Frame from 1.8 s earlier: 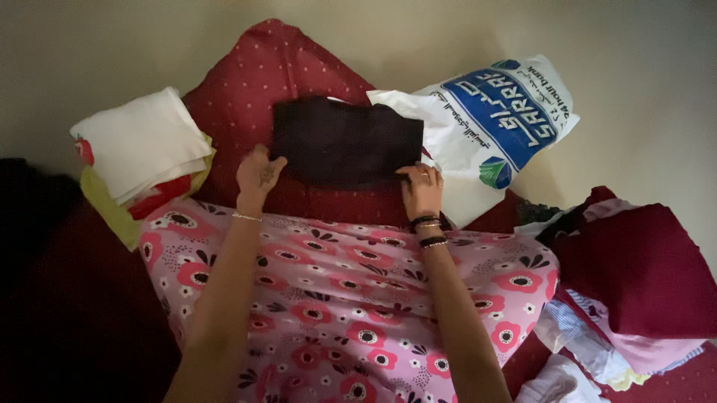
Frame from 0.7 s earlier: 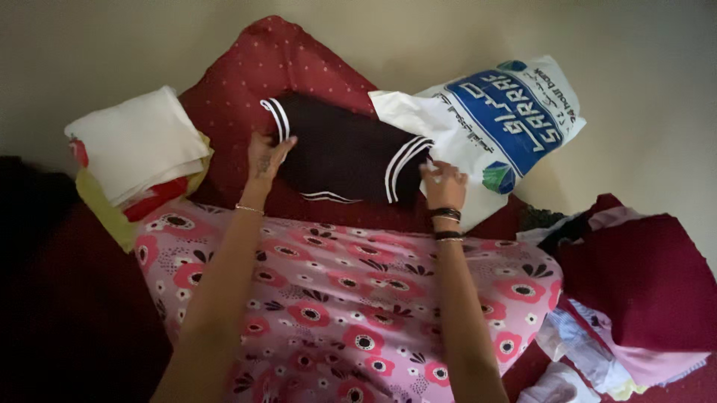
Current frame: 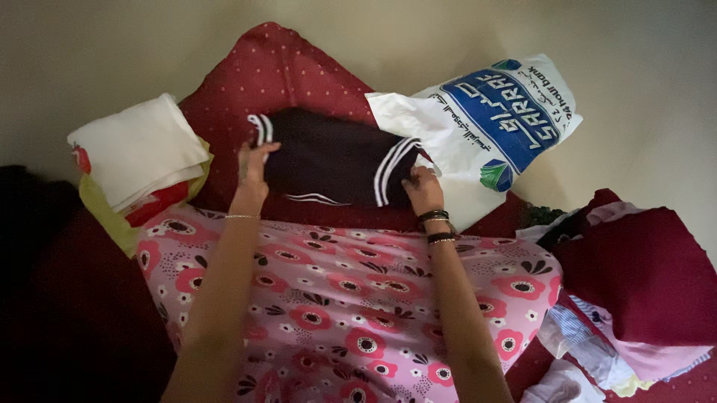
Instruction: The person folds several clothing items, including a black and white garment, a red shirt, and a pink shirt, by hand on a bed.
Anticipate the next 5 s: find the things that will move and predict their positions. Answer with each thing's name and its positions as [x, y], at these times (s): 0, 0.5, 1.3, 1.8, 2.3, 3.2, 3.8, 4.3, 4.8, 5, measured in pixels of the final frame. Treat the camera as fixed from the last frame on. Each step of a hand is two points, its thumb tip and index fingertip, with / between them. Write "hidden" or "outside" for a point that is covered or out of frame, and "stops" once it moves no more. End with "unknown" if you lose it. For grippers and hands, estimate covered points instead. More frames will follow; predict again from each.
black garment with white stripes: [334, 158] [327, 161] [368, 170] [367, 171] [368, 172] [370, 173] [364, 181] [396, 180] [424, 187] [420, 191]
left hand: [279, 147]/[246, 143] [267, 142]/[269, 138] [354, 185]/[350, 157] [353, 183]/[350, 167] [364, 202]/[363, 187] [358, 174]/[348, 148] [354, 180]/[340, 155] [421, 224]/[412, 178] [464, 315]/[471, 260] [475, 347]/[496, 308]
right hand: [404, 181]/[414, 173] [391, 186]/[406, 176] [387, 187]/[399, 170] [394, 184]/[413, 169] [394, 171]/[397, 157] [359, 184]/[382, 151] [360, 192]/[374, 162] [405, 179]/[396, 169] [424, 212]/[411, 203] [433, 227]/[422, 218]

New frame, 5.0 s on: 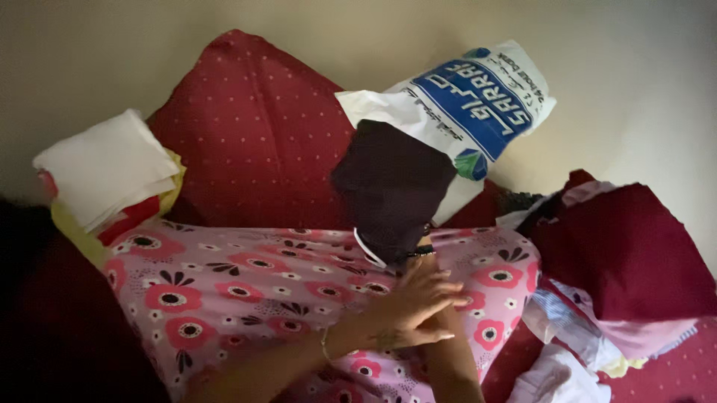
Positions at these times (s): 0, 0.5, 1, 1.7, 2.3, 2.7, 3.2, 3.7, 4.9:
black garment with white stripes: [392, 190] [527, 199] [649, 280] [638, 282] stops
white and blue plastic bag: [459, 114] [459, 114] [459, 114] [459, 114] [459, 114] [450, 127] [502, 120] [546, 122] [524, 128]
red camisole: hidden hidden hidden hidden hidden hidden [474, 134] [474, 134] [436, 115]
left hand: [450, 341]/[468, 301] [340, 231]/[339, 225] [346, 235]/[348, 230] [347, 239]/[347, 232] [340, 237]/[338, 231] [339, 235]/[338, 232] [346, 231]/[348, 228] [459, 164]/[468, 159] [406, 105]/[402, 82]
right hand: [407, 224]/[397, 217] [536, 223]/[544, 208] [629, 235]/[651, 229] [611, 244]/[641, 239] [388, 166]/[398, 149] [386, 165]/[389, 162] [537, 102]/[522, 91] [540, 121]/[517, 119] [513, 117]/[507, 107]

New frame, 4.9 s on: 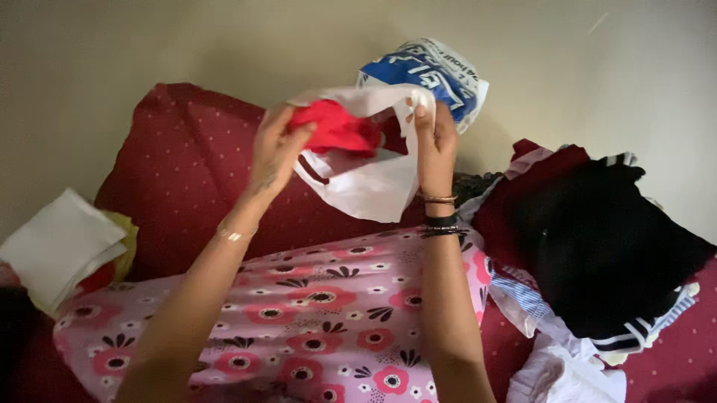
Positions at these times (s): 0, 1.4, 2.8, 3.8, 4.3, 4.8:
white and blue plastic bag: [403, 123] [381, 145] stops
red camisole: [334, 129] [236, 208] [104, 223] [179, 129] [247, 157] [238, 155]
left hand: [311, 124]/[306, 103] [274, 213]/[270, 191] outside/[16, 166] [173, 210]/[195, 206] [233, 190]/[226, 190] [195, 180]/[196, 169]
right hand: [421, 108]/[418, 98] [307, 228]/[313, 217] [253, 172]/[245, 156] [293, 154]/[299, 154] [326, 187]/[326, 180] [309, 176]/[310, 164]

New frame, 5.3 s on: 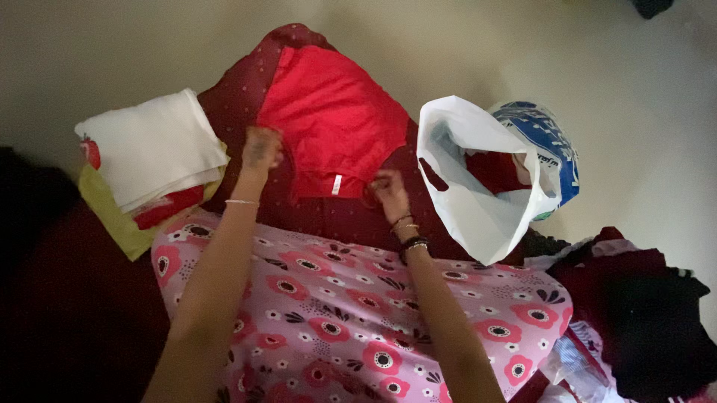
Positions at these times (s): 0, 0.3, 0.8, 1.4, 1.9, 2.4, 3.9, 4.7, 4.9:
red camisole: [333, 121] [337, 120] [334, 157] [335, 142] [337, 140] [336, 163] [386, 164] [363, 187] [371, 175]
left hand: [280, 132]/[276, 137] [303, 180]/[293, 152] [294, 213]/[297, 196] [291, 139]/[282, 126] [289, 167]/[281, 162] [289, 185]/[273, 175] [344, 171]/[340, 165] [339, 168]/[340, 138] [333, 143]/[325, 130]
right hand: [373, 185]/[379, 174] [364, 208]/[369, 190] [378, 229]/[381, 228] [384, 158]/[390, 142] [385, 182]/[394, 167] [398, 197]/[404, 183] [380, 208]/[399, 193] [380, 190]/[380, 170] [413, 161]/[413, 153]

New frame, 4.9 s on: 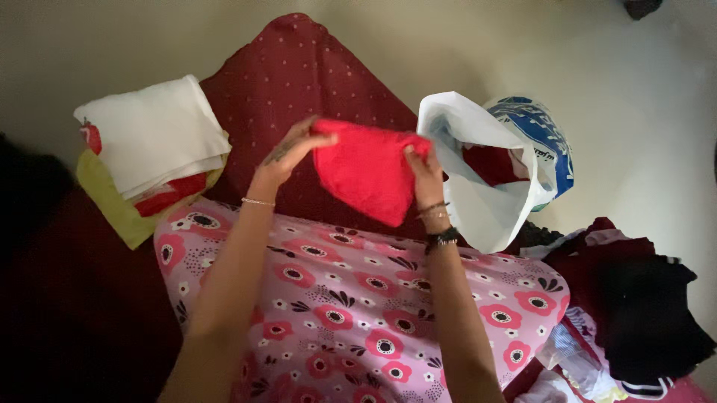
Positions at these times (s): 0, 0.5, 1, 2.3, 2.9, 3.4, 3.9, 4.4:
red camisole: [367, 168] [362, 165] [363, 164] [366, 176] [361, 183] [370, 172] [362, 177] [363, 199]
left hand: [329, 135]/[322, 122] [336, 170]/[314, 165] [343, 175]/[316, 161] [333, 155]/[331, 157] [344, 177]/[336, 172] [354, 172]/[346, 148] [354, 164]/[343, 136] [361, 174]/[365, 157]
right hand: [410, 154]/[409, 145] [360, 208]/[367, 174] [354, 206]/[361, 175] [398, 187]/[397, 186] [385, 191]/[395, 178] [380, 194]/[393, 174] [387, 184]/[387, 183] [363, 194]/[363, 167]

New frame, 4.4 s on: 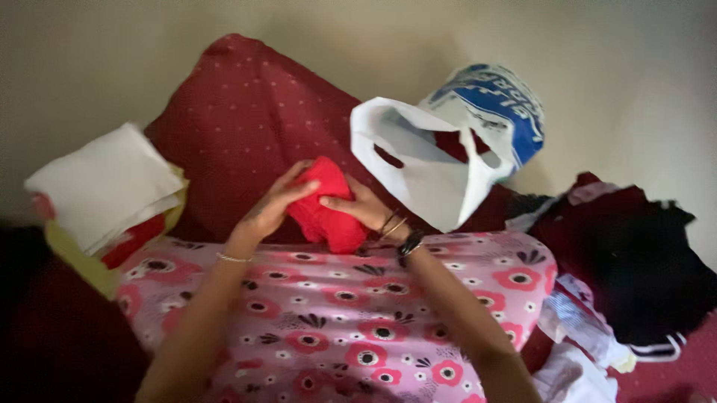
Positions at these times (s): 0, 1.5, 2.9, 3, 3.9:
white and blue plastic bag: [450, 143] [450, 143] [450, 140] [453, 136] [478, 115]
red camisole: [327, 207] [656, 264] [662, 270] stops
bunch of red and pink clothes: [453, 144] [453, 144] [453, 144] [453, 144] [474, 152]
left hand: [315, 183]/[322, 165] [325, 216]/[318, 199] [370, 173]/[367, 155] [382, 170]/[376, 152] [468, 145]/[465, 133]
right hand: [326, 202]/[325, 174] [651, 237]/[696, 243] [463, 145]/[479, 142] [507, 125]/[512, 135] [568, 118]/[539, 115]

